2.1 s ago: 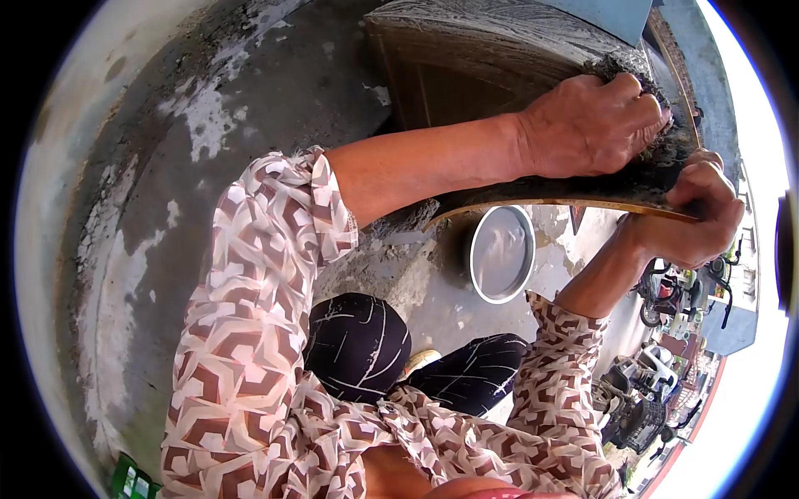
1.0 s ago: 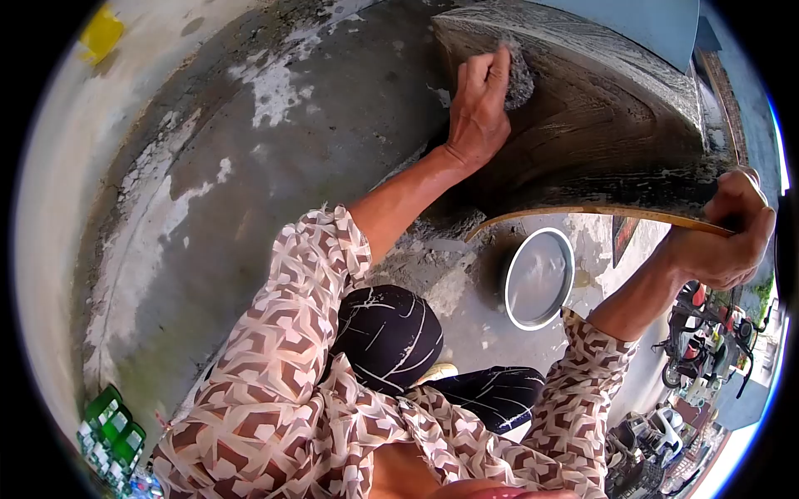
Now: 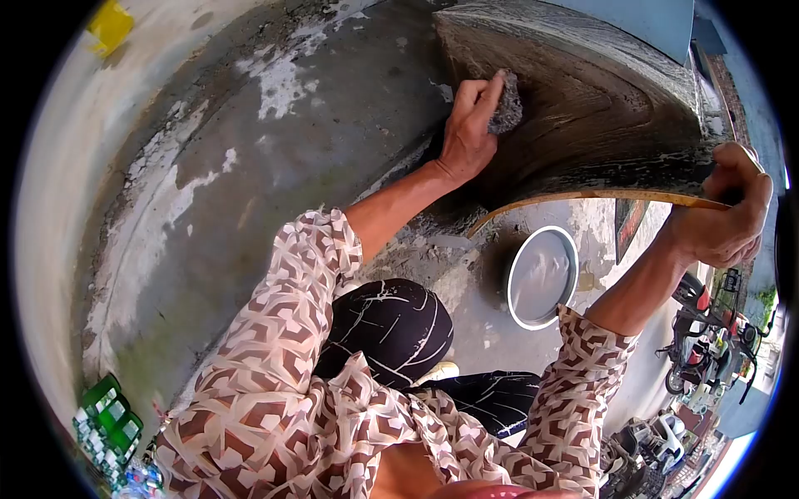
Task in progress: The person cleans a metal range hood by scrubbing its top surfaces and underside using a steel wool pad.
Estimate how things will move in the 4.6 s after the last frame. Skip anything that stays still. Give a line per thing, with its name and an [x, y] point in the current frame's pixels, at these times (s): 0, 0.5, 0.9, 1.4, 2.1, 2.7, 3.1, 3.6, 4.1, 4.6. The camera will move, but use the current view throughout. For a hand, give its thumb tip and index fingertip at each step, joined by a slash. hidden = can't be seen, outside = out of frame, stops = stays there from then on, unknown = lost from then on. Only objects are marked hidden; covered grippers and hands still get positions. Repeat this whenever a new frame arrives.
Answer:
steel wool pad: [503, 102] [477, 100] [469, 39] [473, 123] [501, 134] [490, 160] [581, 122] [629, 110] [569, 105] [528, 106]
left hand: [483, 122]/[500, 76] [469, 120]/[462, 76] [466, 43]/[453, 6] [463, 142]/[461, 95] [477, 144]/[498, 104] [465, 172]/[487, 133] [573, 151]/[592, 151] [582, 98]/[613, 97] [468, 191]/[480, 182] [503, 103]/[518, 95]
right hand: [756, 180]/[718, 139] [759, 188]/[731, 137] [756, 183]/[727, 135] [755, 180]/[729, 143] [761, 186]/[729, 139] [760, 194]/[726, 144] [761, 197]/[729, 151] [757, 195]/[729, 156] [752, 182]/[727, 148] [748, 188]/[726, 157]

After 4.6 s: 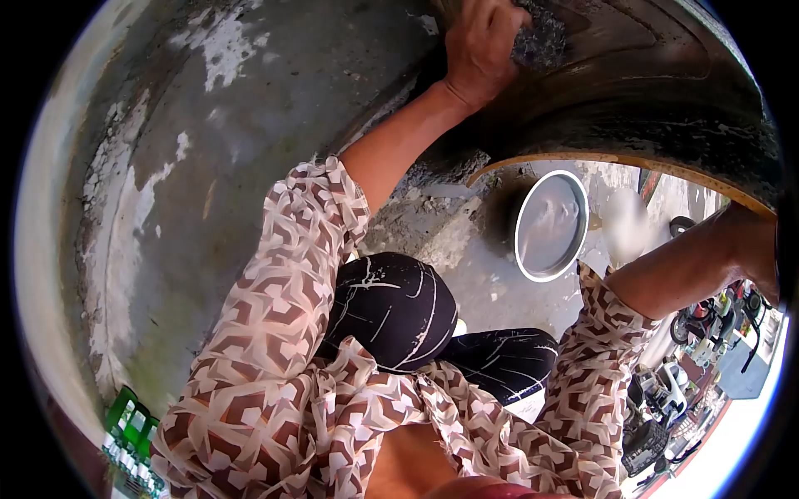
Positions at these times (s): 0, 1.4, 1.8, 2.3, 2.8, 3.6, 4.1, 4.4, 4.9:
steel wool pad: [537, 35] outside [503, 46] outside outside outside outside [483, 62] [476, 106]
left hand: [503, 31]/[524, 21] [437, 0]/outside [478, 66]/[502, 40] [570, 14]/outside outside outside outside [478, 59]/[479, 55] [470, 109]/[471, 100]

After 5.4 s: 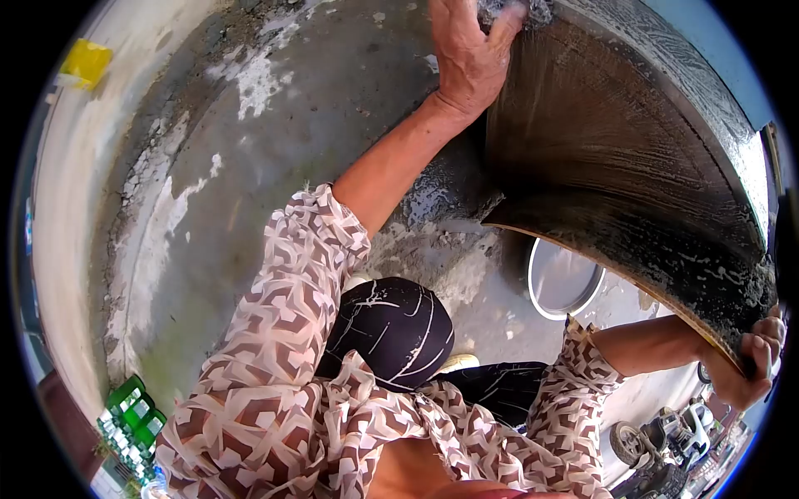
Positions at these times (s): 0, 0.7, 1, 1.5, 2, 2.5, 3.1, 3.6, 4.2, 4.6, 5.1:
steel wool pad: [518, 11] [587, 45] [556, 113] [542, 46] [761, 155] [699, 90] [767, 201] [655, 43] outside [612, 106] [524, 153]
left hand: [507, 7]/outside [572, 70]/[577, 51] [546, 127]/[548, 107] [534, 65]/[533, 38] [750, 194]/[745, 170] [681, 85]/[668, 66] [767, 207]/[755, 188] [662, 46]/[645, 43] outside [605, 135]/[630, 99] [522, 173]/[533, 170]
right hand: [735, 355]/[755, 343] [734, 391]/[743, 352] [758, 368]/[759, 329] unknown

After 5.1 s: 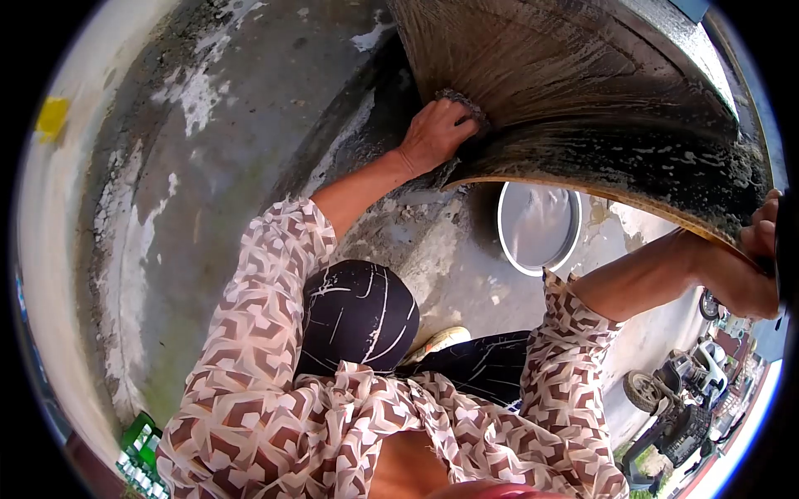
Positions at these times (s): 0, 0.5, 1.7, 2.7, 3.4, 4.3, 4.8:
steel wool pad: [464, 111] [517, 110] [528, 62] [517, 76] [596, 76] [566, 88] [499, 7]
left hand: [466, 131]/[476, 126] [510, 133]/[520, 130] [509, 92]/[532, 80] [511, 95]/[531, 92] [560, 83]/[582, 73] [543, 93]/[563, 83] [489, 24]/outside

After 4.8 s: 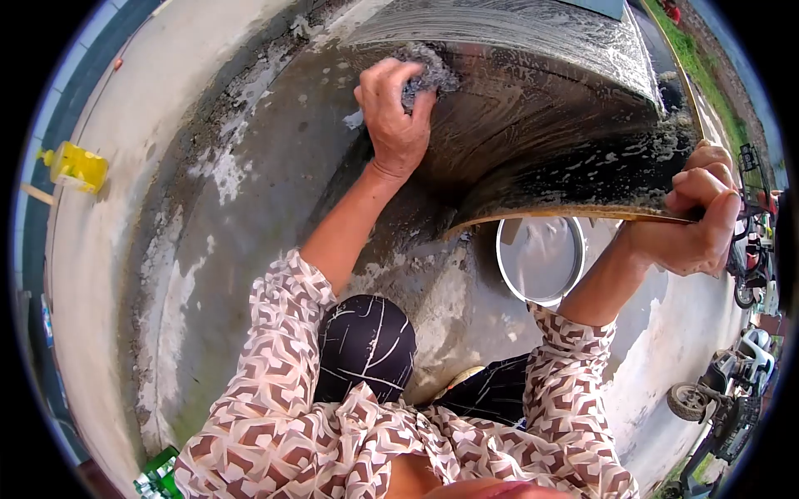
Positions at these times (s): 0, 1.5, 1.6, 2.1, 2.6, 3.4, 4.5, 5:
steel wool pad: [424, 75] [576, 109] [576, 114] [523, 99] [383, 80] [386, 92] [582, 120] [569, 93]
left hand: [424, 90]/[414, 68] [558, 117]/[554, 103] [550, 120]/[547, 107] [505, 97]/[497, 93] [374, 65]/[379, 75] [376, 83]/[370, 88] [566, 128]/[564, 121] [554, 99]/[556, 93]
right hand: [728, 201]/[680, 185] [739, 211]/[691, 209] [735, 211]/[689, 209] [738, 218]/[692, 214] [733, 208]/[688, 208] [736, 234]/[696, 226] [735, 236]/[704, 224] [742, 242]/[696, 220]

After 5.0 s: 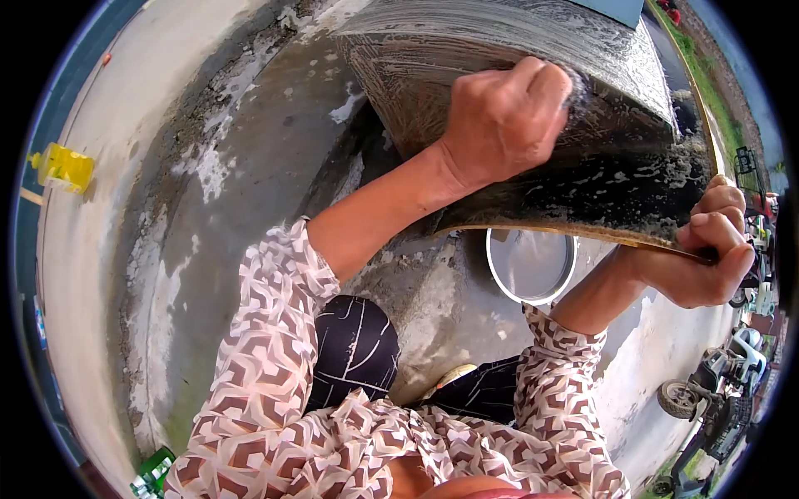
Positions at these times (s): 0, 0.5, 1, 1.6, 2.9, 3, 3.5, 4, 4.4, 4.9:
steel wool pad: [568, 92] [573, 141] [561, 137] [439, 173] [456, 184] [448, 188] [415, 93] [416, 156] [412, 130] [396, 136]
left hand: [551, 97]/[554, 92] [551, 151]/[559, 136] [541, 149]/[549, 133] [441, 174]/[438, 169] [447, 194]/[450, 189] [442, 196]/[446, 185] [416, 109]/[418, 98] [412, 158]/[406, 147] [417, 143]/[415, 136] [396, 135]/[385, 129]
right hand: [744, 258]/[698, 232] [738, 262]/[690, 233] [741, 246]/[685, 212] [741, 243]/[693, 206] [750, 296]/[732, 262] [743, 286]/[715, 240] [752, 287]/[729, 248] [725, 238]/[711, 215] [736, 294]/[711, 255] [730, 279]/[699, 246]

